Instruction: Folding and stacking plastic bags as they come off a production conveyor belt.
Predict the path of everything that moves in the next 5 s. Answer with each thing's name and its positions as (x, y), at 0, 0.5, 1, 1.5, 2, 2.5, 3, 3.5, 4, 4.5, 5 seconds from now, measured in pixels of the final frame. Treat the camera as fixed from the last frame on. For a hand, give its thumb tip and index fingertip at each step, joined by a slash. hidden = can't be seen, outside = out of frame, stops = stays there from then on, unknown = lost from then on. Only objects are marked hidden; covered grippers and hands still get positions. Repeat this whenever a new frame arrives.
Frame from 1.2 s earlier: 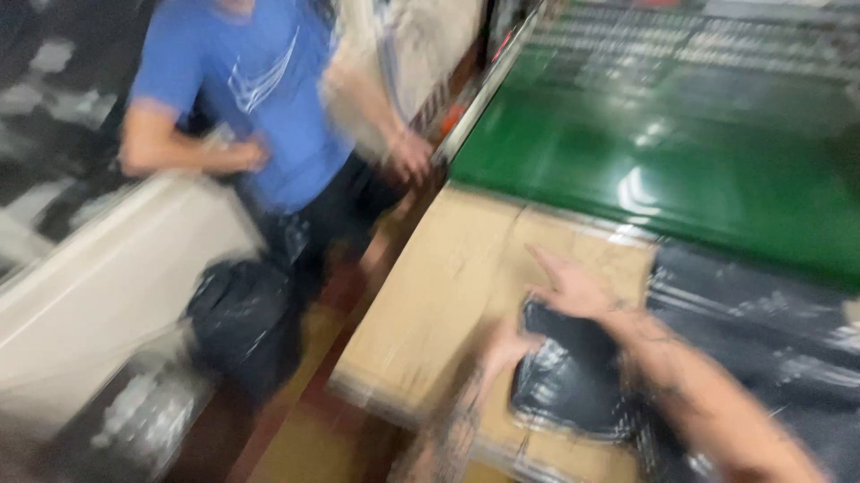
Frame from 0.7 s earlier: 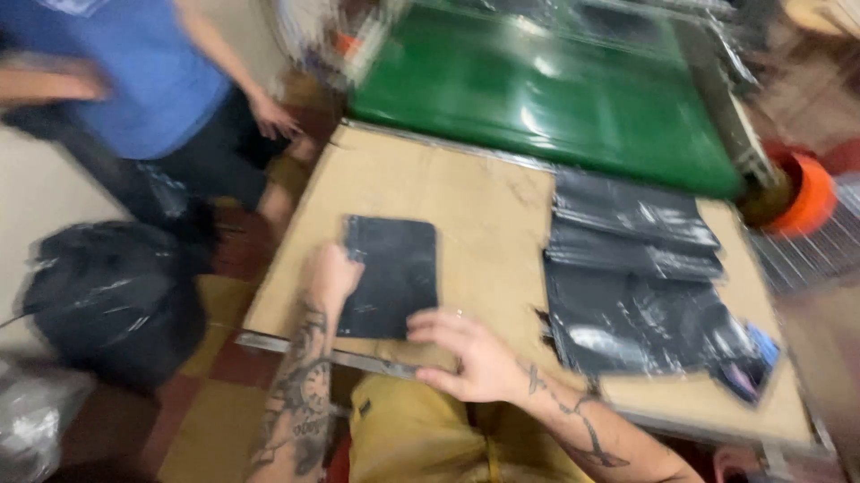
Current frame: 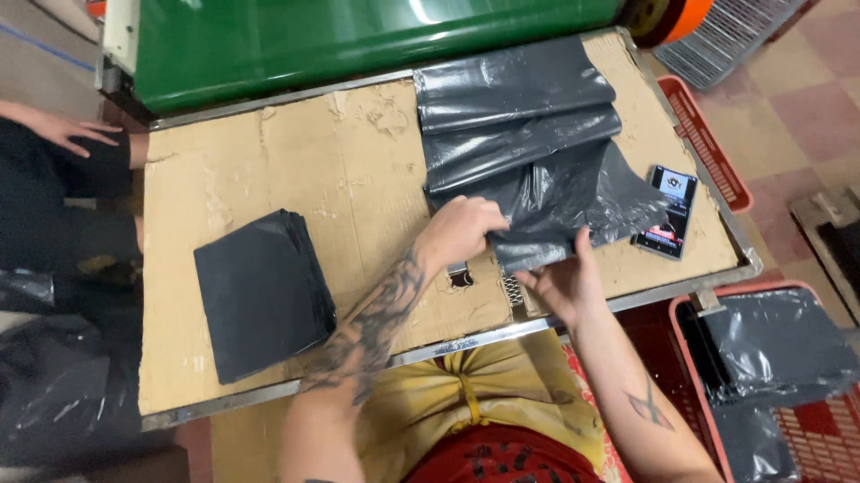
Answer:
black plastic bag: (531, 150) (547, 215) (492, 267) (479, 193) (470, 221) (466, 219) (509, 207) (495, 245) (453, 241) (298, 258) (291, 256)
stack of folded black plastic bags: (265, 295) (265, 295) (265, 295) (265, 295) (265, 295) (265, 295) (265, 295) (265, 295) (288, 263) (302, 271) (302, 271)
left hand: (484, 235)/(504, 234) (469, 239)/(485, 249) (364, 291)/(390, 270) (386, 134)/(386, 134) (360, 222)/(380, 226) (406, 237)/(366, 212) (501, 265)/(494, 254) (427, 262)/(437, 274) (412, 294)/(389, 212) (250, 259)/(234, 240) (310, 263)/(253, 235)
right hand: (585, 225)/(542, 228) (585, 251)/(587, 236) (729, 296)/(712, 274) (534, 134)/(553, 126) (589, 226)/(562, 229) (478, 179)/(504, 143) (526, 160)/(503, 156) (510, 201)/(502, 174) (513, 194)/(526, 181) (352, 232)/(364, 190) (307, 257)/(314, 199)

